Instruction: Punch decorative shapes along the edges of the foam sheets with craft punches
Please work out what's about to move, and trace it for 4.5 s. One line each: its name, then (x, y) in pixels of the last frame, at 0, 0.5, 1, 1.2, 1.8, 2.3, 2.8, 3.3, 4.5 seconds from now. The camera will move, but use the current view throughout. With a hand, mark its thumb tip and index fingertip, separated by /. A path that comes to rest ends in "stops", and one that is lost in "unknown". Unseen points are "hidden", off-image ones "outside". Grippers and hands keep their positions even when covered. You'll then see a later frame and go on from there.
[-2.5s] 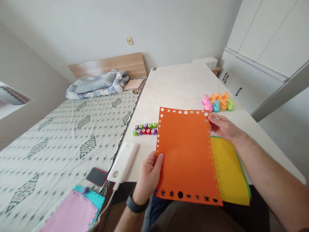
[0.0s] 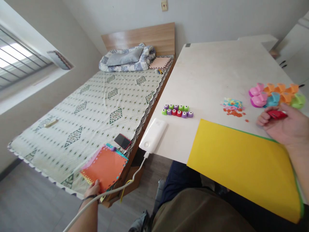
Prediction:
yellow foam sheet: (239, 164) (239, 164) (239, 164) (239, 164) (220, 157) (218, 154) (217, 152) (218, 153) (220, 153)
small red craft punch: (277, 115) (276, 113) (279, 113) (282, 112) (300, 111) outside (288, 110) (270, 113) (268, 111)
right hand: (279, 105)/(272, 110) (279, 104)/(270, 111) (277, 104)/(269, 111) (278, 103)/(270, 111) (296, 99)/(282, 109) outside/(300, 105) (269, 114)/(268, 109) (255, 114)/(255, 111) (257, 113)/(259, 109)

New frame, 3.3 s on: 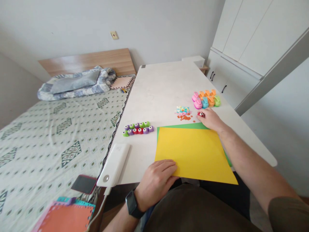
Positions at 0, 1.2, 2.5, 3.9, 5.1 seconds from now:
left hand: (177, 177)/(180, 169) (181, 182)/(182, 167) (181, 180)/(183, 165) (171, 145)/(171, 141) (167, 139)/(167, 143)
right hand: (197, 116)/(197, 114) (197, 115)/(198, 112) (200, 112)/(202, 108) (201, 178)/(190, 159) (205, 184)/(188, 172)

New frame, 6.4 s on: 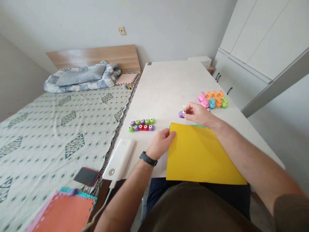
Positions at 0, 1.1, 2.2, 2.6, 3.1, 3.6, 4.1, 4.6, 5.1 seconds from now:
left hand: (178, 132)/(177, 137) (185, 126)/(182, 132) (185, 125)/(180, 132) (184, 125)/(181, 132) (184, 125)/(181, 132) (185, 125)/(180, 132) (185, 125)/(180, 132) (185, 125)/(181, 131) (189, 123)/(185, 124)
right hand: (182, 116)/(184, 112) (187, 120)/(184, 113) (186, 121)/(183, 115) (186, 120)/(182, 116) (185, 120)/(182, 116) (185, 120)/(182, 117) (185, 121)/(182, 117) (185, 122)/(183, 118) (185, 124)/(182, 119)

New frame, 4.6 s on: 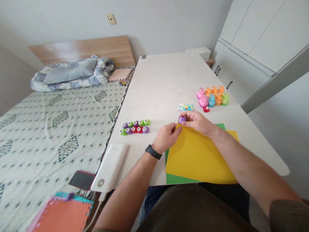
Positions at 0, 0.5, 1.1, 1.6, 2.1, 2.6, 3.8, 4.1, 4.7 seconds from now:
small purple craft punch: (182, 120) (181, 121) (181, 122) (180, 122) (179, 122) (180, 120) (189, 111) stops
left hand: (181, 128)/(178, 134) (186, 126)/(182, 126) (184, 126)/(180, 129) (183, 126)/(180, 129) (182, 126)/(178, 132) (182, 127)/(180, 126) (179, 126)/(179, 127) stops
right hand: (181, 124)/(179, 120) (181, 126)/(178, 121) (182, 127)/(178, 123) (182, 127)/(177, 123) (182, 127)/(177, 124) (179, 123)/(178, 120) (190, 108)/(188, 112) stops

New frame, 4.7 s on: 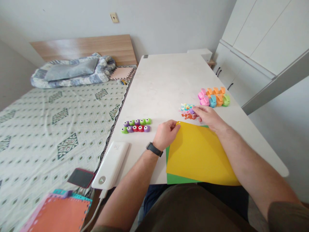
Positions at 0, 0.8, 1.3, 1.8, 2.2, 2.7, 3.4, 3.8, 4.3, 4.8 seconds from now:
small purple craft punch: (192, 111) (207, 110) (214, 109) stops
small purple craft punch: (147, 129) (147, 129) (147, 129) (147, 129) (147, 129) (147, 129) (166, 106) (184, 117) stops

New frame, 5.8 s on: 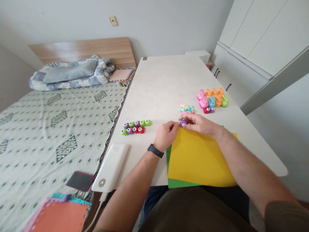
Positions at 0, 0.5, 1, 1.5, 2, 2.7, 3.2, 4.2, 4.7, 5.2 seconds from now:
left hand: (179, 124)/(179, 129) (179, 124)/(180, 128) (180, 124)/(180, 129) (185, 128)/(180, 129) (180, 126)/(178, 127) (177, 126)/(178, 128) (178, 126)/(178, 128) (187, 132)/(181, 131) stops
right hand: (183, 127)/(178, 121) (183, 126)/(178, 121) (183, 127)/(179, 124) (183, 129)/(180, 125) stops

